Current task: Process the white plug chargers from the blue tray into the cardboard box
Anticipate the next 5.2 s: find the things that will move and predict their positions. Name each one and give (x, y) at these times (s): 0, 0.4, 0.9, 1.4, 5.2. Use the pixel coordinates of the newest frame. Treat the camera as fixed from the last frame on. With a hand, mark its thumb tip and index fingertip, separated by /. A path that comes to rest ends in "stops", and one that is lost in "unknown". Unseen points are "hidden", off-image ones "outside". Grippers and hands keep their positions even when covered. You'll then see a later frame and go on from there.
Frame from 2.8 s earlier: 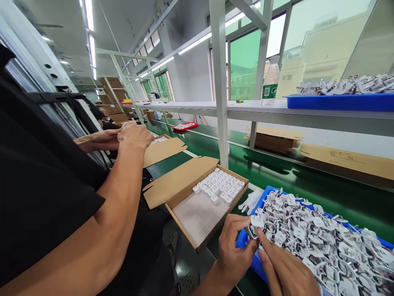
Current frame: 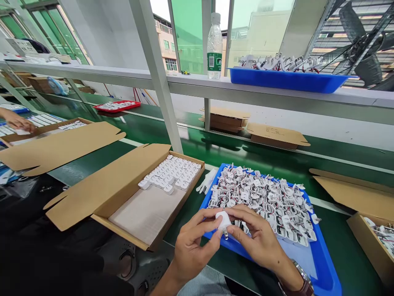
white plug charger: (223, 222) (220, 219) (220, 222) (217, 219) (199, 226)
left hand: (219, 231)/(227, 222) (218, 221)/(220, 214) (221, 225)/(223, 214) (217, 227)/(218, 215) (197, 227)/(200, 218)
right hand: (228, 227)/(221, 213) (225, 223)/(223, 204) (226, 224)/(225, 207) unknown

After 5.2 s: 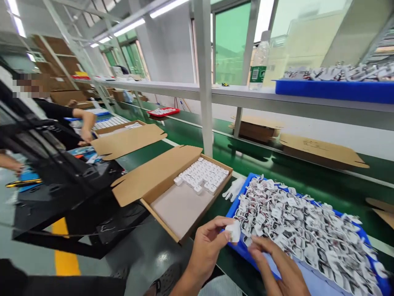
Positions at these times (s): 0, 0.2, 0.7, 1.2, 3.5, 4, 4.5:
white plug charger: (233, 232) (240, 234) (248, 240) (251, 238) hidden hidden hidden
left hand: (232, 232)/(233, 224) (238, 235)/(240, 226) (245, 247)/(251, 237) (249, 243)/(253, 234) (199, 192)/(194, 193) (206, 196)/(205, 195) (252, 248)/(248, 216)

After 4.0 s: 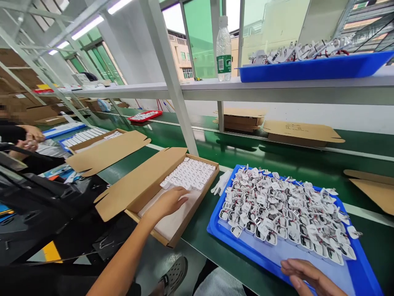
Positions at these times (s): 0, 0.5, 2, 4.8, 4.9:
white plug charger: (236, 231) (236, 231) (246, 257) (246, 254) (241, 243)
left hand: (192, 196)/(192, 195) (240, 238)/(234, 208) (247, 256)/(251, 238) (246, 256)/(243, 238) (244, 251)/(242, 235)

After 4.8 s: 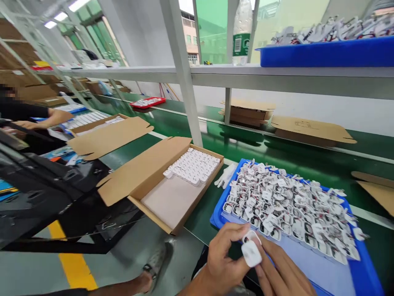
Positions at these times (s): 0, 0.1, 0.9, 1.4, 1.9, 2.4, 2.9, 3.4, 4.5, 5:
white plug charger: (251, 247) (246, 236) (259, 246) (260, 243) (260, 240) (261, 240) (263, 243) (258, 239) (261, 241) (259, 235)
left hand: (253, 250)/(252, 234) (251, 246)/(250, 230) (257, 253)/(264, 236) (258, 244)/(261, 233) (255, 240)/(258, 233) (260, 250)/(261, 229) (265, 252)/(258, 223) (261, 247)/(259, 227) (261, 247)/(269, 239) (260, 246)/(261, 235)
right hand: (260, 271)/(250, 243) (270, 266)/(261, 236) (275, 249)/(267, 240) (271, 257)/(266, 244) (266, 255)/(265, 247) (276, 255)/(271, 241) (279, 251)/(275, 238) (279, 252)/(276, 237) (273, 248)/(270, 237) (269, 256)/(264, 236)

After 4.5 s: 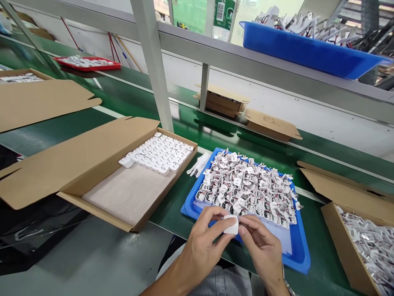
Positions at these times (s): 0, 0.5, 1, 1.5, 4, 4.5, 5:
white plug charger: (201, 196) (201, 196) (201, 196) (201, 196) (201, 196) (201, 196) (222, 216)
left hand: (231, 229)/(239, 221) (230, 229)/(231, 219) (225, 235)/(232, 222) (229, 236)/(237, 222) (170, 173)/(174, 167) (199, 200)/(206, 186) (220, 221)/(223, 207)
right hand: (241, 228)/(239, 220) (237, 236)/(234, 220) (236, 237)/(234, 218) (240, 230)/(240, 213) unknown

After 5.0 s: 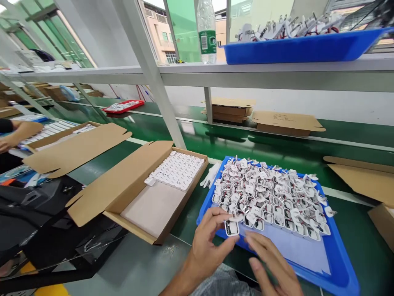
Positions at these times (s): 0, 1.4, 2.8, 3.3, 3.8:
white plug charger: (232, 227) (245, 234) (229, 230) (251, 256) (246, 245)
left hand: (231, 232)/(231, 218) (235, 239)/(246, 229) (240, 243)/(233, 223) (250, 266)/(257, 242) (246, 250)/(249, 234)

